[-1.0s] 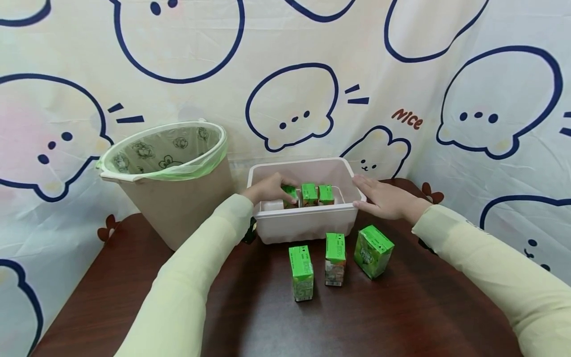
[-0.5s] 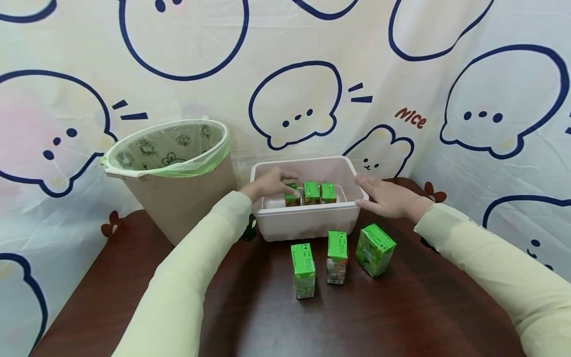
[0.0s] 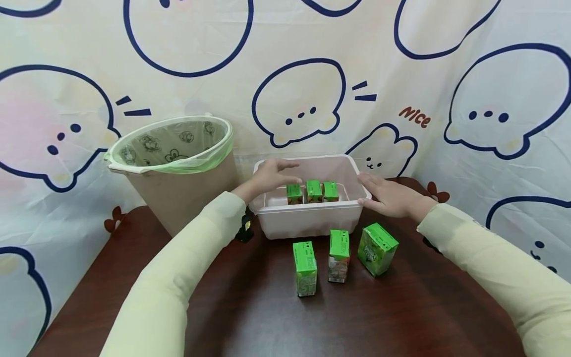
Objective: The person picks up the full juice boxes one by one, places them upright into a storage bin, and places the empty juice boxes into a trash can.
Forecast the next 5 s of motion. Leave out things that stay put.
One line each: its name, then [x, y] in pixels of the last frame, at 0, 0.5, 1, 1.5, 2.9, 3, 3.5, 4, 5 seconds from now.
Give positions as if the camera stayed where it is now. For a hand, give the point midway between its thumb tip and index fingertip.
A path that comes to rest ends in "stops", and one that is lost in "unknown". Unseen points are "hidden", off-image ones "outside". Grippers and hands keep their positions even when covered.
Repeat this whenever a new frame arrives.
left hand: [295, 172] [278, 166] [247, 169] [206, 170] [133, 160] stops

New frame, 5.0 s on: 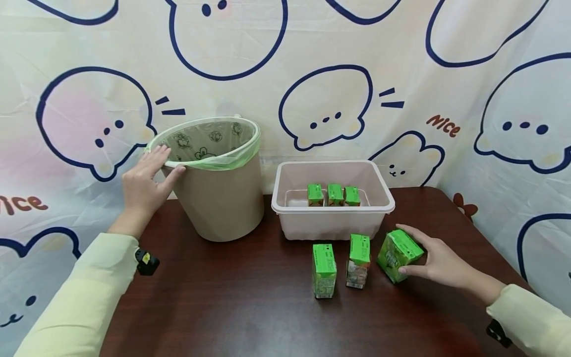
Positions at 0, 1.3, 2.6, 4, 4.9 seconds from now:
green juice box: [400, 256] [400, 209] [295, 147] [218, 120] [216, 134]
right hand: [390, 247] [394, 195] [286, 135] [207, 106] [207, 128]

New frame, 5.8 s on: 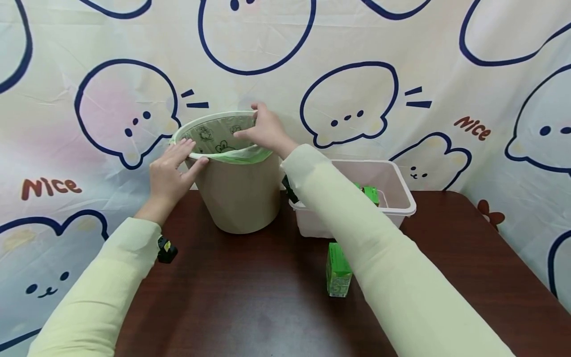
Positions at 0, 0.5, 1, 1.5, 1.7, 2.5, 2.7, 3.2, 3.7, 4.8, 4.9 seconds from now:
green-topped orange and white juice box: [376, 262] [376, 262] [376, 262] [376, 262] [376, 262] [376, 262] [376, 262] [377, 261] [377, 261] [373, 237] [373, 232]
right hand: [238, 120] [263, 121] [292, 137] [325, 166] [334, 175] [362, 224] [364, 234] [364, 247] [364, 249] [363, 224] [362, 218]

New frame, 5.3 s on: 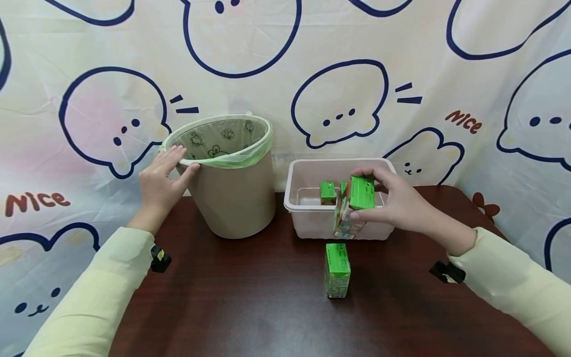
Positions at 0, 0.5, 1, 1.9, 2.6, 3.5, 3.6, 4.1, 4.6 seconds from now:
green-topped orange and white juice box: [354, 207] [319, 169] [276, 127] [240, 117] [236, 130] [233, 134] [232, 134] [236, 139] hidden
right hand: [345, 195] [313, 155] [271, 112] [233, 102] [226, 119] [221, 128] [222, 128] [224, 128] [228, 128]

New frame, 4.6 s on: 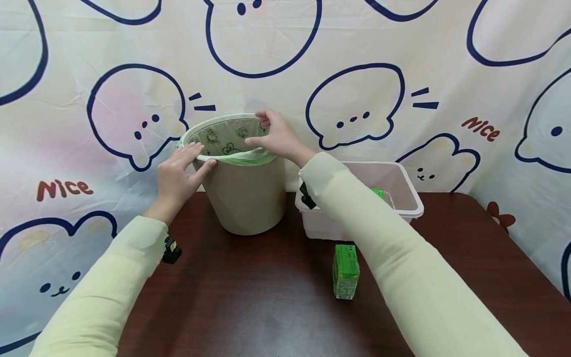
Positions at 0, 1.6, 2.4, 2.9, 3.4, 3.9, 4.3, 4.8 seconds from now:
green juice box: [345, 272] [345, 272] [345, 272] [345, 272] [346, 270] [346, 271] [346, 272] [335, 247]
right hand: [245, 127] [312, 171] [328, 224] [335, 250] [337, 261] [336, 265] [335, 265] [327, 239]

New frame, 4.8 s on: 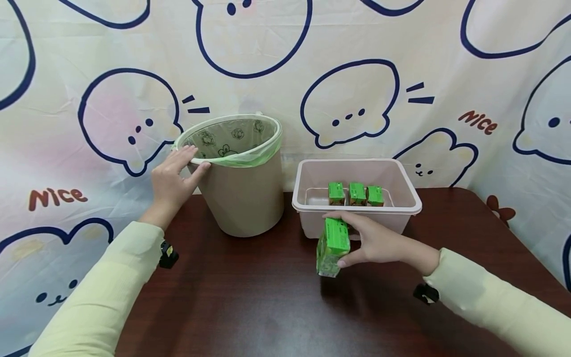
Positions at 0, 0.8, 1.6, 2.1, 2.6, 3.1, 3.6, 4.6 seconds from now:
green juice box: [332, 247] [295, 171] [257, 114] [252, 120] [248, 126] [246, 130] [245, 136] hidden
right hand: [324, 239] [290, 163] [251, 105] [243, 111] [238, 117] [238, 125] [239, 126] unknown

